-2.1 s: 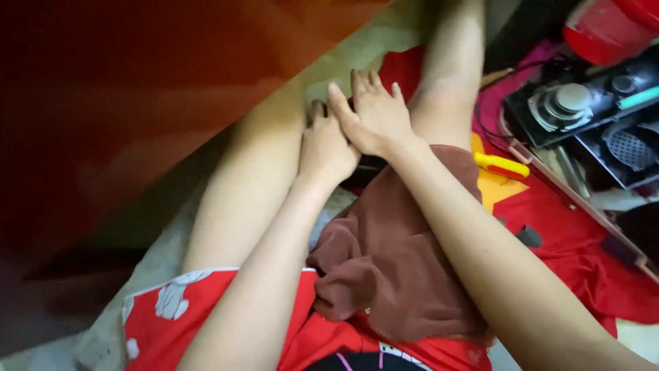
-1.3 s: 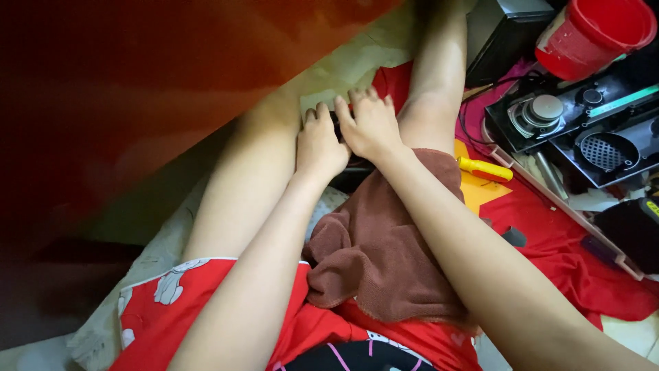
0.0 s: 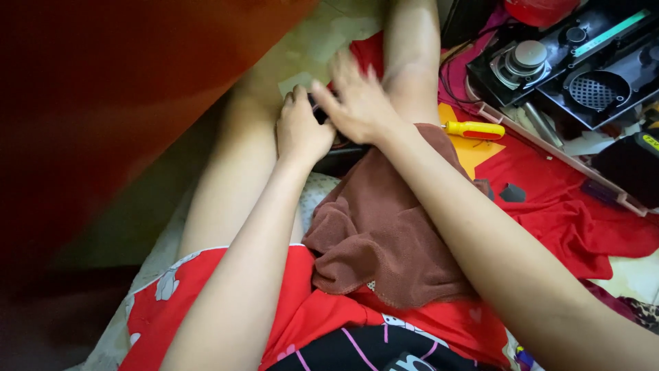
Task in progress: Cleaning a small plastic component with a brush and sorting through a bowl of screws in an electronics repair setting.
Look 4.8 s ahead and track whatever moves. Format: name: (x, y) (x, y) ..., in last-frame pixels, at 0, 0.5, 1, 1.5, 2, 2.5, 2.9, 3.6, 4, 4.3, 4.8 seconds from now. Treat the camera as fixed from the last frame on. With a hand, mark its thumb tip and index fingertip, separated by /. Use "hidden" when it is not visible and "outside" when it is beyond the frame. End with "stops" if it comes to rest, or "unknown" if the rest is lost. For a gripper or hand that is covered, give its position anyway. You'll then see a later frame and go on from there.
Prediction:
left hand: (330, 117)/(310, 96) (314, 82)/(319, 94) (312, 81)/(316, 96) (309, 80)/(310, 100) (310, 81)/(308, 102) (302, 87)/(314, 110) (304, 87)/(311, 107) (301, 86)/(311, 105) (305, 86)/(314, 102) (303, 88)/(316, 109) (306, 84)/(311, 103)
right hand: (317, 91)/(336, 58) (314, 86)/(331, 84) (315, 92)/(332, 95) (323, 74)/(334, 94) (323, 77)/(334, 98) (343, 55)/(352, 68) (320, 72)/(334, 54) (310, 83)/(318, 47) (310, 91)/(325, 55) (313, 85)/(325, 47) (306, 84)/(315, 54)

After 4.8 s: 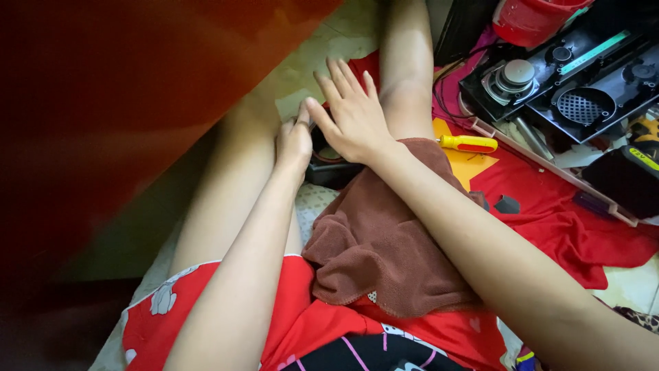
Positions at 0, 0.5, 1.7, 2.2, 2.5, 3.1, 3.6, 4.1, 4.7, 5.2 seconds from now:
black plastic speaker housing with red ring: (326, 148) (340, 145) (351, 148) (349, 142) (346, 142) (342, 144) (348, 145) stops
metal pry tool with tape-wrapped handle: hidden hidden (416, 169) (416, 169) (411, 166) (412, 191) (396, 105) (389, 138) stops
left hand: (307, 102)/(311, 119) (316, 102)/(314, 119) (368, 121)/(355, 113) (380, 135)/(352, 113) (379, 135)/(353, 114) (374, 134)/(349, 117) (367, 125)/(356, 115) (366, 125)/(359, 112) stops
right hand: (308, 103)/(317, 75) (347, 111)/(353, 92) (487, 118)/(521, 76) (425, 168)/(456, 135) (416, 182)/(421, 183) (407, 188)/(422, 202) (390, 102)/(397, 97) (365, 135)/(370, 125) (372, 144)/(377, 133) (374, 143)/(378, 132)

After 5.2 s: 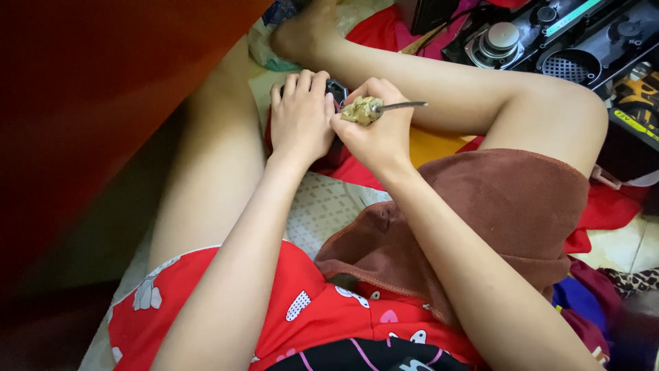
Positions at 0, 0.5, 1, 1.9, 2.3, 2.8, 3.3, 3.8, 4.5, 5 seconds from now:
black plastic speaker housing with red ring: (315, 118) (315, 118) (314, 119) (314, 119) (314, 118) (314, 118) (316, 120) (320, 118) (316, 113) (301, 111)
metal pry tool with tape-wrapped handle: (364, 110) (364, 108) (359, 111) (365, 109) (362, 114) (361, 112) (368, 108) (399, 90) (403, 94) (360, 144)
thin dark ring-shaped frame: (361, 115) (361, 115) (361, 115) (361, 115) (361, 115) (361, 115) (361, 115) (361, 115) (361, 115) (354, 130)
left hand: (328, 96)/(324, 83) (327, 97)/(320, 77) (327, 98)/(321, 78) (327, 98)/(321, 79) (328, 100)/(321, 77) (326, 100)/(321, 79) (334, 93)/(315, 68) (348, 113)/(297, 83) (335, 137)/(300, 70) (322, 127)/(278, 72)
right hand: (343, 115)/(346, 103) (344, 113)/(354, 105) (336, 113)/(353, 111) (341, 111)/(353, 105) (339, 117)/(351, 111) (339, 115)/(352, 111) (348, 113)/(357, 105) (373, 86)/(384, 80) (381, 97)/(383, 94) (360, 170)/(365, 174)

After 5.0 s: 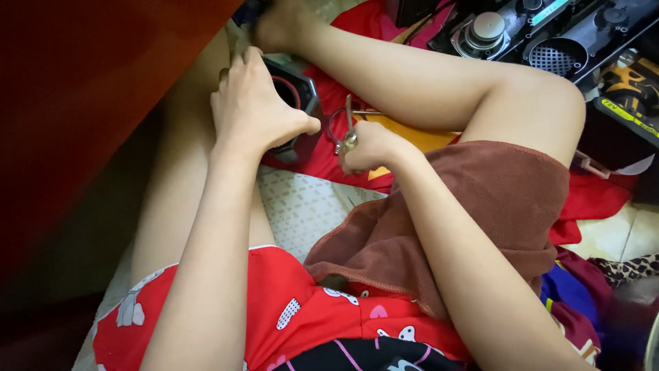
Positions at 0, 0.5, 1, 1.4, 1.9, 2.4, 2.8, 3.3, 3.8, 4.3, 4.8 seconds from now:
black plastic speaker housing with red ring: (286, 108) (302, 122) (324, 131) (319, 129) (312, 123) stops
metal pry tool with tape-wrapped handle: (349, 141) (380, 135) (394, 136) (368, 96) (348, 98) (349, 100) (348, 98) (349, 96) (345, 99) (352, 95) (336, 97)
thin dark ring-shaped frame: (342, 127) (374, 124) (384, 147) (394, 146) (408, 145) stops
left hand: (310, 125)/(261, 69) (319, 146)/(286, 76) (335, 159)/(323, 92) (349, 146)/(321, 87) (338, 132)/(334, 90) (334, 129)/(333, 91) (336, 130)/(333, 91) (334, 129)/(333, 89) (330, 127)/(327, 94) (329, 135)/(327, 90) (328, 134)/(309, 77)
right hand: (350, 167)/(356, 171) (398, 164)/(397, 172) (395, 159)/(399, 170) (342, 93)/(348, 92) (328, 93)/(341, 109) (328, 104)/(343, 109) (332, 102)/(343, 111) (331, 87)/(342, 103) (326, 90)/(340, 106) (335, 102)/(341, 103) (325, 105)/(312, 75)

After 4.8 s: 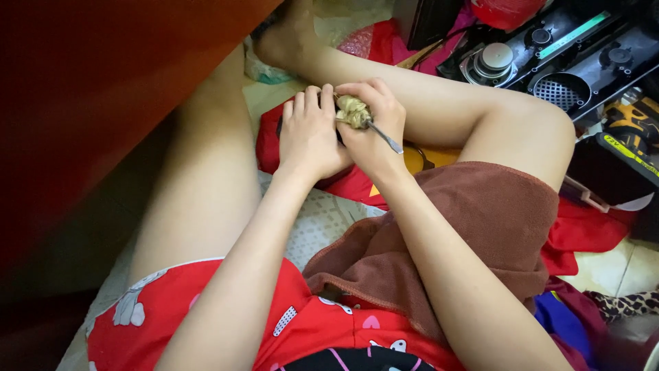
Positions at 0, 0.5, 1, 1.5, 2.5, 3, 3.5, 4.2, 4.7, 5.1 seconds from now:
metal pry tool with tape-wrapped handle: (354, 111) (358, 112) (358, 112) (353, 111) (351, 97) (355, 97) (343, 73) (294, 91) (290, 102) (292, 91)
left hand: (341, 146)/(328, 92) (340, 145)/(329, 91) (342, 143)/(328, 91) (342, 142)/(327, 92) (364, 155)/(320, 77) (362, 153)/(320, 78) (355, 159)/(280, 107) (339, 154)/(299, 121) (348, 156)/(297, 113) (350, 155)/(299, 113)
right hand: (343, 119)/(335, 90) (345, 119)/(339, 91) (346, 120)/(342, 93) (338, 118)/(332, 85) (337, 108)/(339, 72) (338, 106)/(341, 72) (328, 79)/(329, 62) (290, 60)/(271, 85) (266, 112)/(266, 88) (263, 100)/(280, 90)

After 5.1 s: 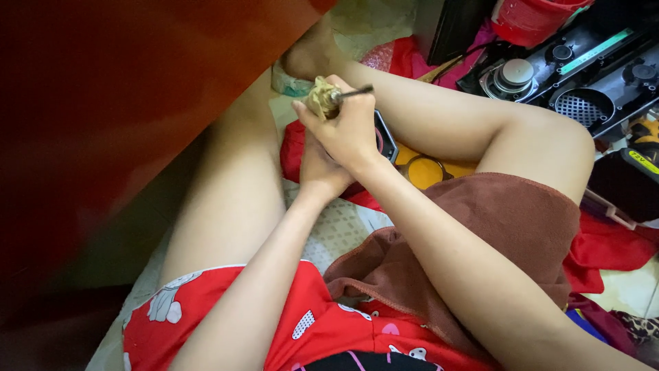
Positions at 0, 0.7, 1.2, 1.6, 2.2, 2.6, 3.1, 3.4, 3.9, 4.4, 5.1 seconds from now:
black plastic speaker housing with red ring: (357, 142) (358, 141) (359, 141) (359, 143) (360, 144) (357, 142) (361, 143) (378, 149) (393, 152) (384, 147) (397, 141)
metal pry tool with tape-wrapped handle: (324, 99) (319, 105) (322, 102) (332, 97) (332, 101) (334, 95) (343, 96) (369, 103) (398, 105) (405, 92) (411, 93)
left hand: (378, 161)/(330, 120) (381, 154)/(333, 118) (384, 151)/(336, 117) (385, 159)/(336, 124) (385, 157)/(342, 118) (380, 163)/(333, 128) (382, 167)/(335, 128) (401, 171)/(360, 135) (419, 179)/(375, 136) (411, 170)/(372, 133) (417, 173)/(383, 126)
right hand: (297, 107)/(313, 98) (298, 118)/(315, 113) (306, 116)/(320, 115) (314, 107)/(328, 110) (314, 108)/(329, 115) (322, 105)/(331, 107) (321, 96)/(332, 104) (347, 105)/(349, 100) (377, 112)/(390, 118) (373, 98)/(387, 99) (391, 96)/(398, 104)

